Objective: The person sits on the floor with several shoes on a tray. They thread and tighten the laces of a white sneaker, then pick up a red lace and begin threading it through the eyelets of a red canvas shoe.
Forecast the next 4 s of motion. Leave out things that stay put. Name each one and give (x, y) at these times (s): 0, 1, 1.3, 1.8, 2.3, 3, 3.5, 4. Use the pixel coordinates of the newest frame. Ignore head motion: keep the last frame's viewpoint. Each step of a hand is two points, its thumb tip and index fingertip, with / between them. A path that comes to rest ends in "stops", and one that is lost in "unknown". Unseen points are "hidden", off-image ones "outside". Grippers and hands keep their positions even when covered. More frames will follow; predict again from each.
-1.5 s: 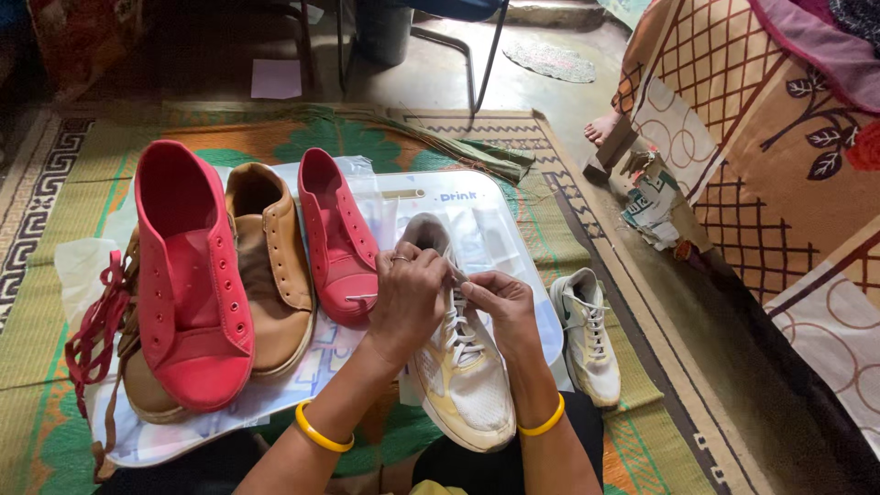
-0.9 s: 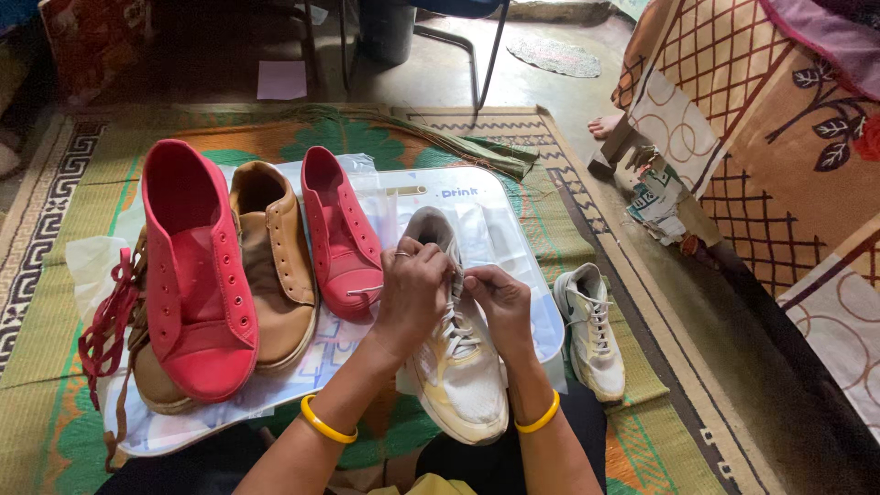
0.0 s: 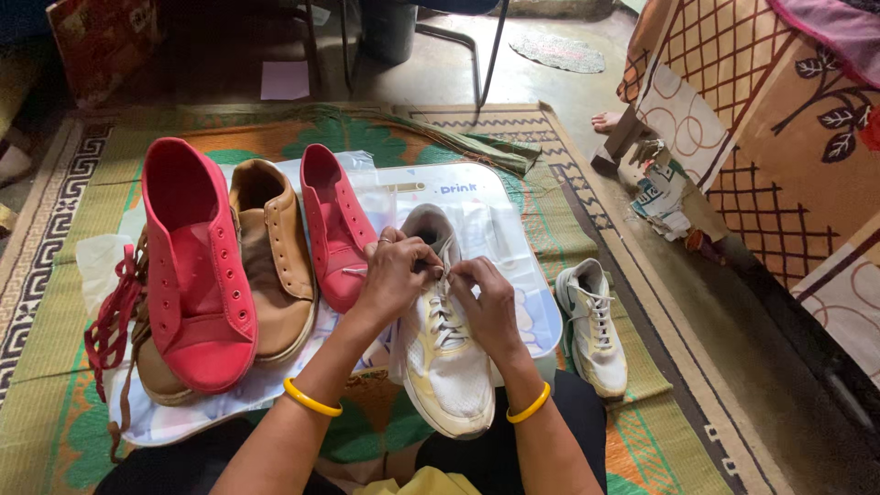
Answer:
white sneaker with yellow trim: (445, 327) (434, 323) (438, 323) (440, 324) (444, 324) (453, 339) (463, 348) (475, 353)
white shoelace: (444, 302) (434, 302) (438, 303) (440, 302) (445, 304) (454, 319) (463, 322) (476, 330)
left hand: (440, 276)/(439, 267) (425, 271)/(430, 269) (432, 272)/(435, 269) (434, 268)/(433, 262) (445, 268)/(443, 266) (459, 280)/(445, 279) (464, 282)/(454, 281) (481, 302)/(486, 279)
right hand: (451, 277)/(457, 271) (448, 275)/(448, 271) (450, 272)/(449, 274) (453, 270)/(454, 271) (460, 275)/(458, 264) (462, 289)/(469, 282) (484, 295)/(486, 282) (490, 294)/(494, 285)

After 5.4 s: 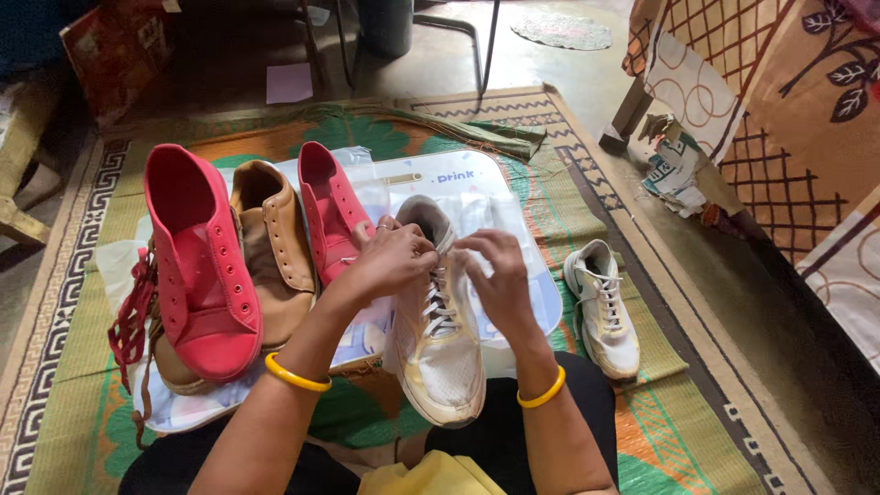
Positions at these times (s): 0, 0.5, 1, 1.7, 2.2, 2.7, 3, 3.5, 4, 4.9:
white sneaker with yellow trim: (437, 316) (433, 318) (435, 325) (433, 320) (417, 326) (423, 324) stops
white shoelace: (437, 293) (434, 295) (434, 302) (432, 296) (412, 303) (420, 302) (419, 303) (418, 302) (421, 300) (422, 293)
left hand: (433, 257)/(432, 255) (434, 257)/(431, 252) (430, 265)/(425, 269) (423, 266)/(427, 258) (399, 283)/(404, 272) (411, 282)/(412, 270) (415, 283)/(412, 269) (408, 271)/(410, 268) (412, 278)/(412, 260) (418, 264)/(423, 265)
right hand: (465, 255)/(462, 244) (460, 263)/(459, 261) (460, 270)/(457, 268) (460, 265)/(456, 262) (428, 275)/(427, 263) (435, 267)/(438, 269) (440, 260)/(437, 275) (438, 271)/(436, 260) (437, 270)/(431, 258) (448, 255)/(444, 266)

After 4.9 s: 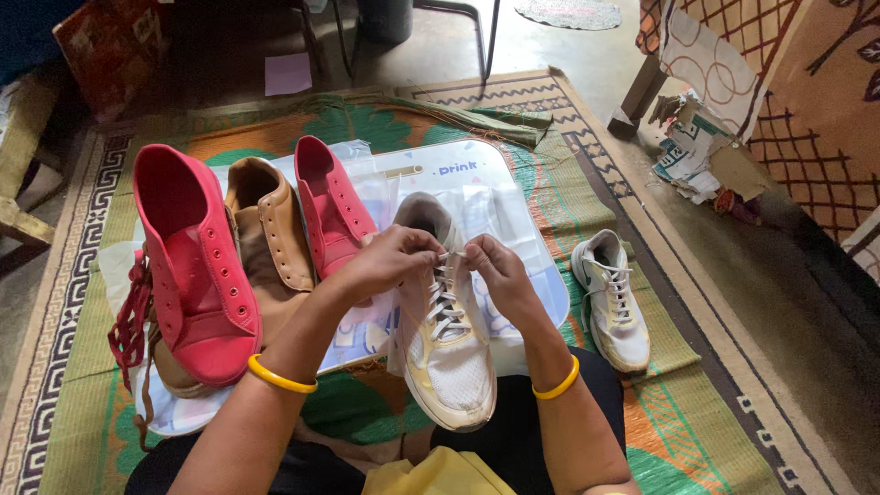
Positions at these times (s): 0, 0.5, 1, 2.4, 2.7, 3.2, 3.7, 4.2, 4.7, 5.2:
white shoelace: (443, 290) (442, 298) (447, 293) (420, 303) (430, 300) (433, 299) (432, 301) (430, 314) (402, 288) (398, 272)
left hand: (437, 259)/(442, 260) (455, 250)/(440, 257) (450, 239)/(443, 248) (316, 322)/(331, 304) (316, 317)/(325, 293) (338, 319)/(350, 299) (341, 324)/(351, 306) (348, 325)/(356, 309) (370, 271)/(366, 267) (382, 224)/(390, 221)
right hand: (470, 249)/(464, 261) (463, 261)/(459, 259) (483, 250)/(479, 255) (516, 268)/(518, 257) (599, 312)/(736, 308) (614, 311)/(783, 307) (595, 333)/(796, 378) (602, 316)/(794, 326) (430, 253)/(442, 236) (405, 238)/(416, 237)

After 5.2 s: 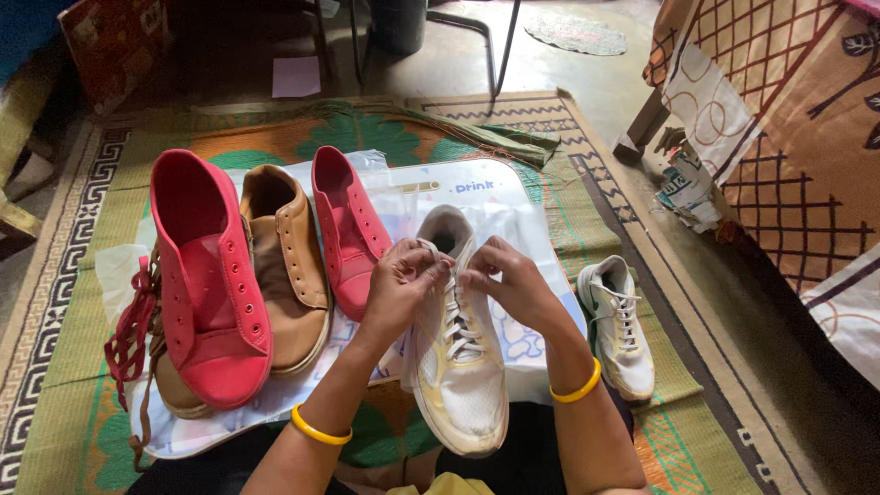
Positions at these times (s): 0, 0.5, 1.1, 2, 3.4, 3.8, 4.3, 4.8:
white sneaker with yellow trim: (458, 334) (458, 334) (458, 334) (458, 334) (442, 325) (445, 327) (458, 345) (467, 323)
white shoelace: (457, 311) (455, 294) (466, 292) (468, 300) (448, 300) (453, 308) (458, 323) (471, 296)
left hand: (446, 263)/(452, 260) (419, 256)/(432, 257) (466, 268)/(470, 253) (461, 272)/(455, 261) (446, 274)/(436, 272) (454, 280)/(441, 276) (458, 294)/(450, 288) (470, 277)/(470, 274)
right hand: (464, 277)/(473, 275) (475, 262)/(481, 266) (489, 265)/(485, 243) (507, 250)/(511, 244) (478, 291)/(489, 239) (486, 319)/(500, 252) (494, 379)/(513, 266) (489, 416)/(508, 275)

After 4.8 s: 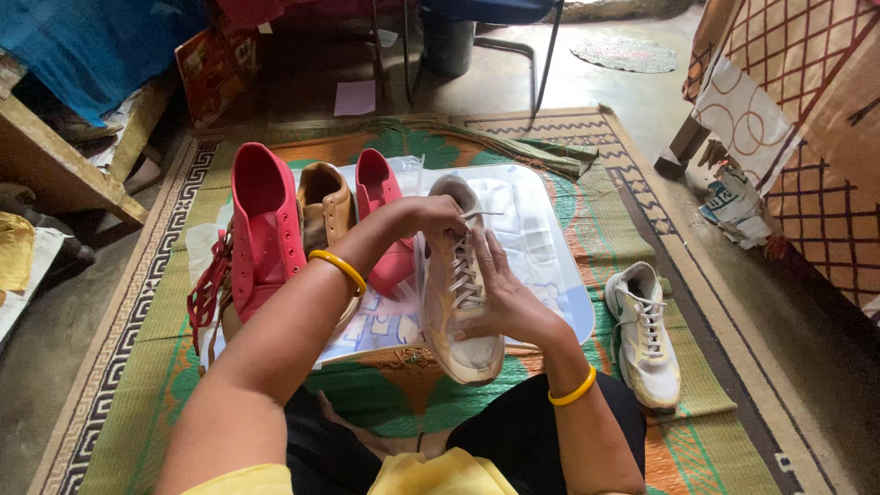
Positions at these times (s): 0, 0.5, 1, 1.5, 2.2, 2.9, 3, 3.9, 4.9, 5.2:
left hand: (464, 242)/(465, 243) (478, 208)/(473, 227) (458, 257)/(467, 239) (451, 266)/(467, 254) (464, 228)/(459, 234) (452, 229)/(449, 215) (454, 224)/(455, 208) (424, 219)/(422, 214) (434, 236)/(432, 211) (430, 229)/(427, 230)
right hand: (458, 342)/(479, 226) (490, 239)/(491, 220) (470, 275)/(496, 223) (473, 337)/(488, 239) (481, 320)/(496, 239) (472, 219)/(475, 213) (464, 208)/(466, 201) (496, 217)/(496, 221) (475, 234)/(482, 219) (468, 236)/(473, 233)

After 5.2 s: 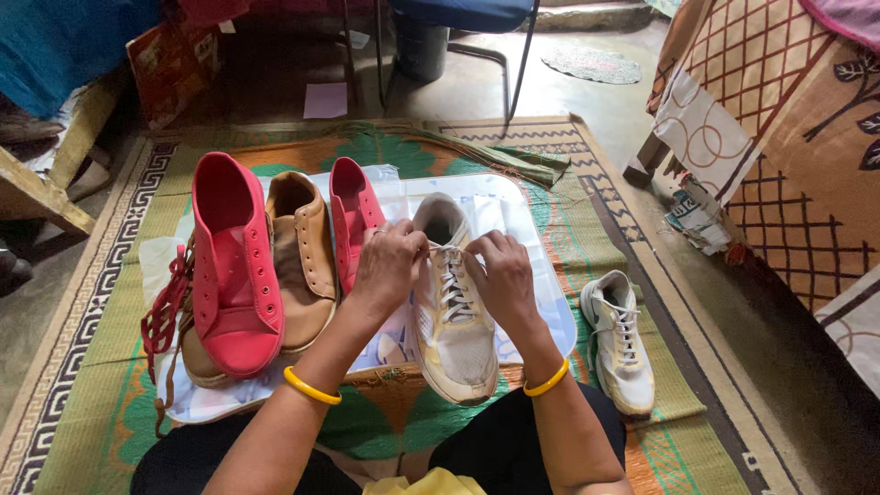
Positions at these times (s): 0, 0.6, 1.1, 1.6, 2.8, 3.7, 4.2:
left hand: (425, 251)/(422, 252) (425, 257)/(422, 261) (445, 254)/(453, 244) (428, 253)/(430, 249) (427, 247)/(428, 253) (450, 253)/(450, 230) (451, 265)/(460, 241)
right hand: (466, 258)/(471, 254) (468, 261)/(471, 258) (479, 243)/(469, 241) (480, 243)/(480, 242) (472, 260)/(474, 259) (463, 247)/(461, 233) (466, 249)/(462, 238)

